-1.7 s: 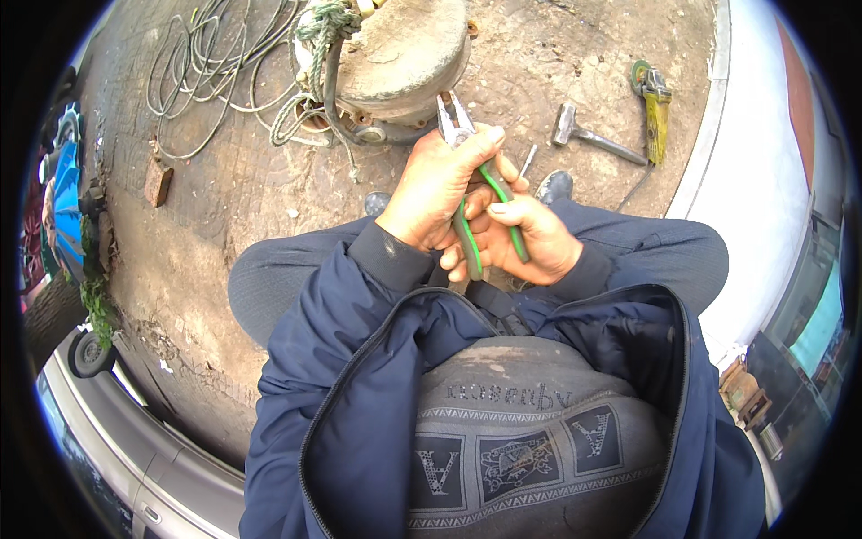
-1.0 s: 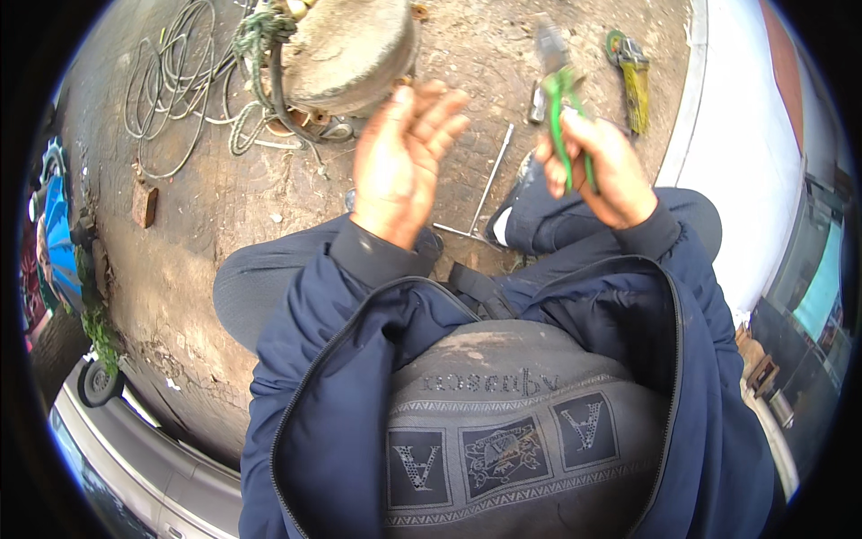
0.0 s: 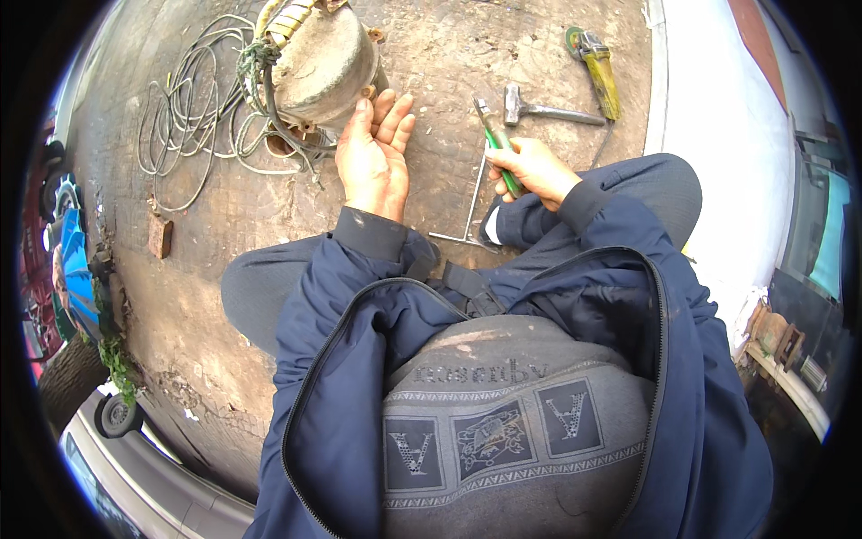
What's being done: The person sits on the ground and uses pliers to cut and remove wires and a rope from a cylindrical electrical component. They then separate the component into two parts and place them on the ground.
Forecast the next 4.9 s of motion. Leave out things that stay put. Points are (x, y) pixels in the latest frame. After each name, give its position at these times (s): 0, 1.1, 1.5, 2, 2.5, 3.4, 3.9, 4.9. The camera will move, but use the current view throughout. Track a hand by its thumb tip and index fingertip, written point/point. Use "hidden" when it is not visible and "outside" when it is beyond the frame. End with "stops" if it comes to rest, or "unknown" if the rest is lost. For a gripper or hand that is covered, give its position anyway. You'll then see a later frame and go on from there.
green-handled pliers: (497, 141) (479, 154) (478, 153) (474, 153) (477, 172) (483, 187) (477, 190) (462, 197)
left hand: (359, 104)/(373, 99) (449, 135)/(451, 138) (452, 137)/(456, 141) (450, 134)/(455, 138) (451, 131)/(458, 136) (322, 61)/(309, 36) (309, 24)/(275, 19) (313, 38)/(297, 24)
right hand: (489, 153)/(496, 167) (480, 162)/(487, 179) (479, 162)/(486, 181) (481, 162)/(488, 183) (482, 186)/(497, 190) (485, 201)/(502, 197) (480, 201)/(489, 195) (467, 210)/(477, 204)

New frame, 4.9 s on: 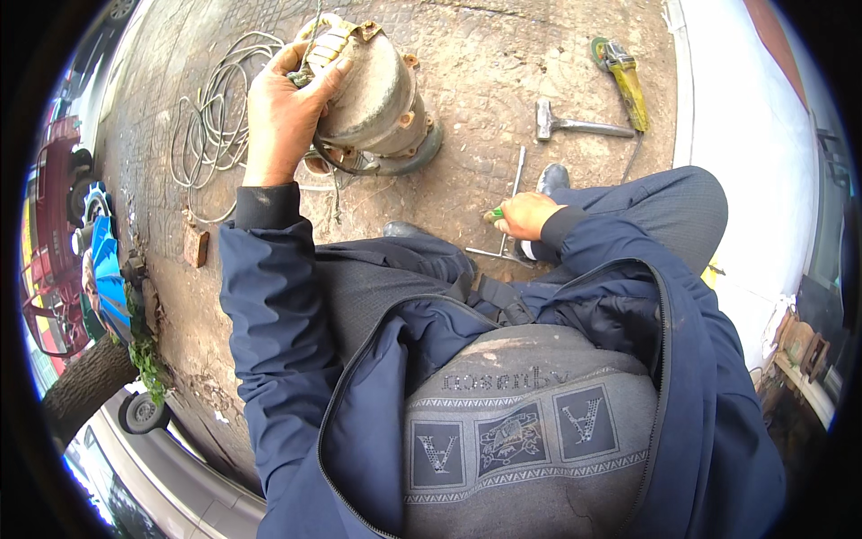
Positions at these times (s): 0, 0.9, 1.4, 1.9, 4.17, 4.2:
green-handled pliers: (497, 213) (498, 216) (496, 216) (492, 217) (474, 223) (474, 223)
cylindrical pump motor body: (370, 92) (373, 91) (372, 91) (372, 90) (366, 73) (372, 75)
left hand: (347, 64)/(330, 50) (342, 57)/(317, 49) (341, 59)/(314, 51) (341, 61)/(316, 50) (334, 18)/(323, 19) (339, 19)/(328, 21)
right hand: (502, 226)/(512, 220) (501, 227)/(515, 222) (499, 229)/(510, 224) (495, 228)/(507, 224) (433, 116)/(437, 120) (434, 116)/(437, 120)

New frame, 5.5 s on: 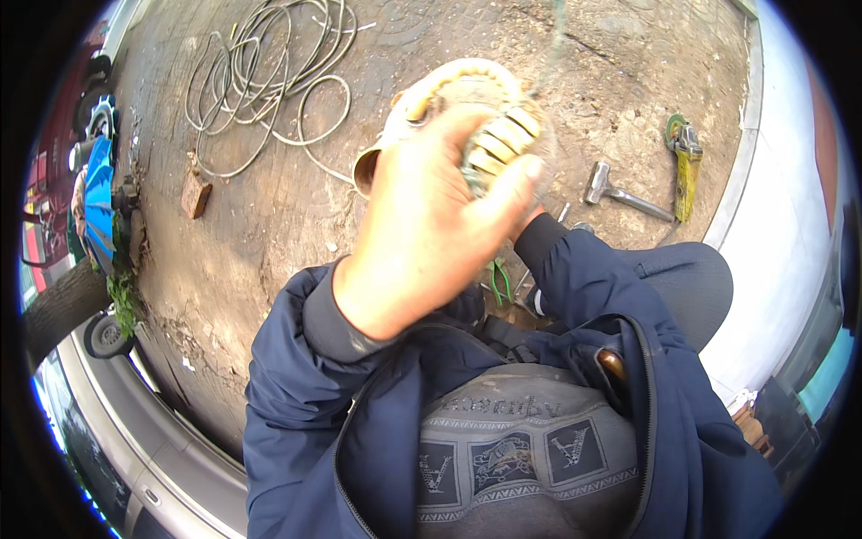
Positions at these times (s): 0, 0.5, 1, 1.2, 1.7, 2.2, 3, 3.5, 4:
cylindrical pump motor body: (465, 141) (529, 217) (550, 261) (545, 255) (532, 265) (514, 245) (508, 242) (478, 259) (481, 249)
left hand: (535, 170)/(520, 129) (602, 382)/(578, 331) (601, 393)/(600, 347) (597, 369)/(592, 324) (582, 358)/(576, 317) (549, 308)/(543, 268) (541, 312)/(537, 271) (496, 321)/(492, 293) (485, 289)/(476, 255)
right hand: (512, 152)/(481, 141) (520, 186)/(492, 183) (530, 196)/(503, 194) (530, 199)/(503, 197) (531, 209)/(505, 208) (535, 210)/(508, 211) (527, 198)/(500, 201) (527, 199)/(500, 203) (547, 208)/(522, 214)

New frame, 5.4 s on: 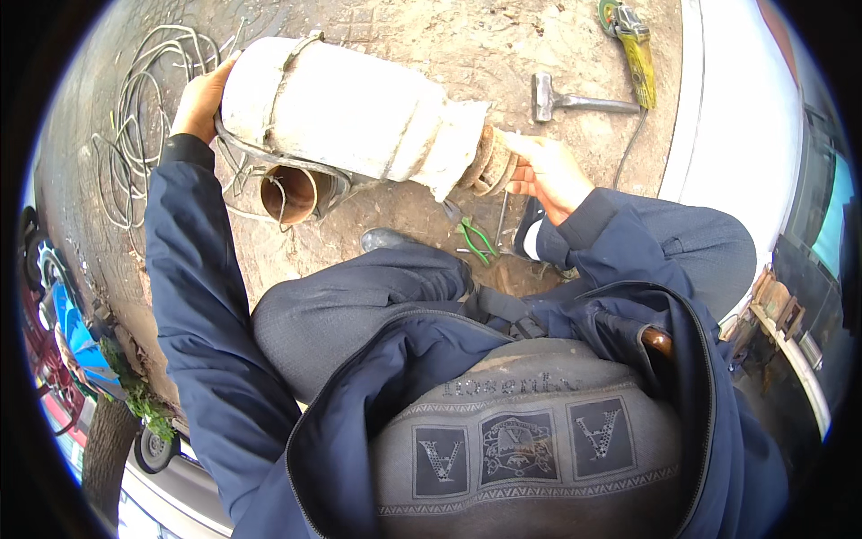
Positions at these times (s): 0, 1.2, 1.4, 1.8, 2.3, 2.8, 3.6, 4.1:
cylindrical pump motor body: (353, 115) (371, 120) stops
left hand: (236, 58)/(245, 70) (319, 58)/(293, 35) (313, 56)/(292, 34) (313, 48)/(292, 33) (309, 53)/(291, 36) (305, 54)/(289, 36) (314, 57)/(293, 39) (295, 49)/(251, 28)
right hand: (506, 133)/(501, 149) (493, 134)/(466, 136) (491, 133)/(464, 133) (490, 128)/(459, 139) (487, 127)/(456, 143) (499, 127)/(470, 144) (481, 148)/(467, 127) (488, 137)/(465, 137)

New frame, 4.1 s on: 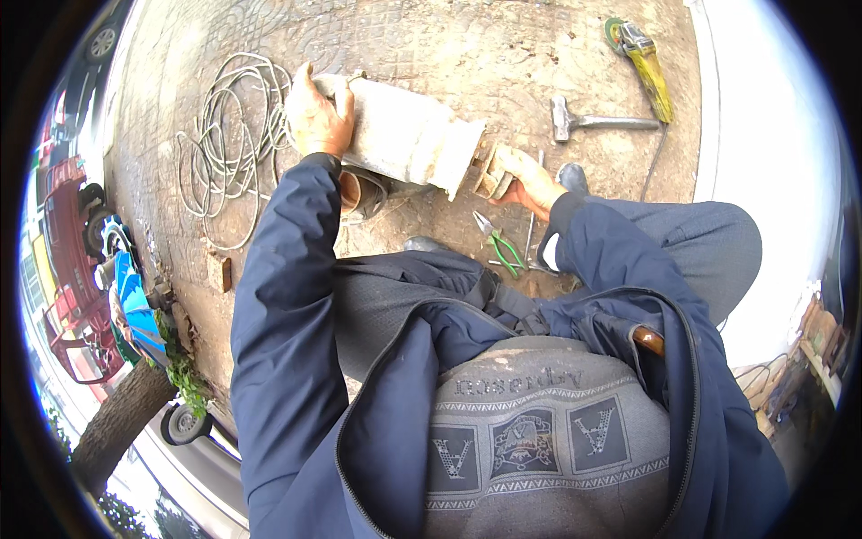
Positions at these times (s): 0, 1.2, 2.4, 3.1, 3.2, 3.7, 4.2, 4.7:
left hand: (345, 83)/(312, 66) (318, 98)/(318, 85) (314, 93)/(319, 84) (311, 77)/(309, 58) (314, 75)/(320, 63) (361, 86)/(333, 43) (298, 135)/(283, 94) (445, 192)/(415, 147)
right hand: (500, 151)/(488, 155) (504, 150)/(491, 150) (505, 148)/(490, 151) (561, 56)/(548, 59) (593, 36)/(574, 40) (692, 147)/(677, 110) (588, 143)/(582, 111) (537, 175)/(544, 155)

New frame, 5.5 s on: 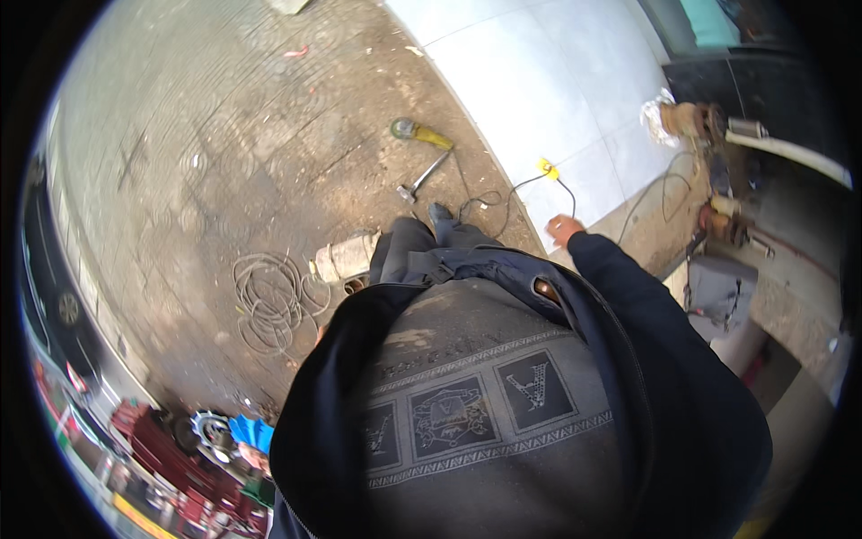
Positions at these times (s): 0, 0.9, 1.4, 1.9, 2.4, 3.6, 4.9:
left hand: (345, 333)/(331, 327) (155, 34)/(151, 27) (173, 92)/(165, 111) outside unknown
right hand: (545, 227)/(549, 227) (407, 129)/(418, 136) outside outside outside unknown

